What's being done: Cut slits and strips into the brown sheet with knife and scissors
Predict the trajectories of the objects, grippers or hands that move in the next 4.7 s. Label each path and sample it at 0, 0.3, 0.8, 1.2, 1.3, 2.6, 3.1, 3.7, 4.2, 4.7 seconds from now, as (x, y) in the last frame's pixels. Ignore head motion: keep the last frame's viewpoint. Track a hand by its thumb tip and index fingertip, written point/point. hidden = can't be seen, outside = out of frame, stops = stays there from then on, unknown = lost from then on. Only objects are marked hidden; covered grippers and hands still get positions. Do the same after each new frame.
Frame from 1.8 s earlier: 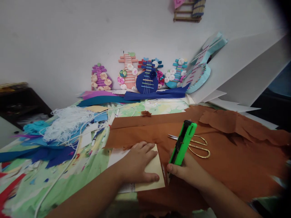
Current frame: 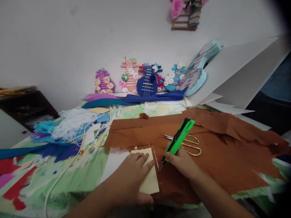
green utility knife: (178, 140) (177, 141) (203, 114) (205, 121) (195, 119) (203, 192) outside outside outside outside
pale yellow square card: (146, 171) (139, 174) (84, 161) (83, 164) stops
left hand: (152, 204)/(155, 163) (130, 195)/(144, 178) (93, 165)/(92, 157) (123, 184)/(124, 170) (139, 193)/(140, 179) (151, 190)/(157, 186) (155, 195)/(159, 186) (155, 196)/(159, 184) (155, 197)/(159, 184) (155, 198)/(159, 184)
right hand: (163, 153)/(165, 153) (163, 153)/(165, 153) (190, 131)/(197, 137) (190, 132)/(196, 139) (185, 132)/(194, 137) (165, 182)/(169, 186) (166, 195)/(169, 199) (172, 215)/(170, 217) (168, 204)/(165, 206) unknown

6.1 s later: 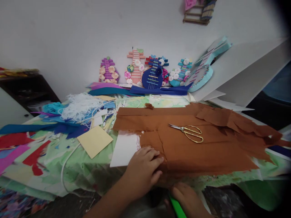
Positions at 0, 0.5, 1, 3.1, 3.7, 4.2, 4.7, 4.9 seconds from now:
green utility knife: (176, 207) (199, 133) (181, 108) (189, 112) stops
gold-handled scissors: (187, 131) (187, 131) (187, 131) (190, 124) (177, 131) (175, 130) (177, 131) (177, 132)
left hand: (159, 171)/(164, 160) (155, 164)/(163, 162) (165, 154)/(157, 139) (160, 186)/(157, 156) (154, 152)/(155, 153) (153, 153)/(155, 159) (147, 151)/(154, 151) (146, 151)/(153, 150)
right hand: (170, 195)/(169, 196) (200, 146)/(204, 149) (165, 113)/(170, 112) (187, 127)/(189, 128) (177, 137)/(177, 128) (176, 133)/(177, 128) (177, 136)/(178, 129) (177, 137)/(179, 131)

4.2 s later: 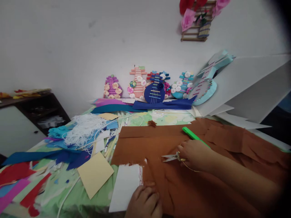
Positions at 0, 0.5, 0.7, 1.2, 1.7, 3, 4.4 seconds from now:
gold-handled scissors: (182, 159) (183, 160) (184, 162) (181, 163) (182, 164) (187, 167) (191, 180)
left hand: (158, 198)/(160, 203) (150, 196)/(159, 196) (149, 195)/(158, 195) (151, 192)/(159, 193) (152, 195)/(159, 196) (149, 192)/(152, 193) (148, 189)/(155, 189)
right hand: (183, 163)/(183, 156) (184, 166)/(185, 157) (184, 169)/(186, 159) (187, 170)/(186, 166) (188, 175)/(191, 176) (189, 166)/(190, 170) (197, 183)/(195, 186)

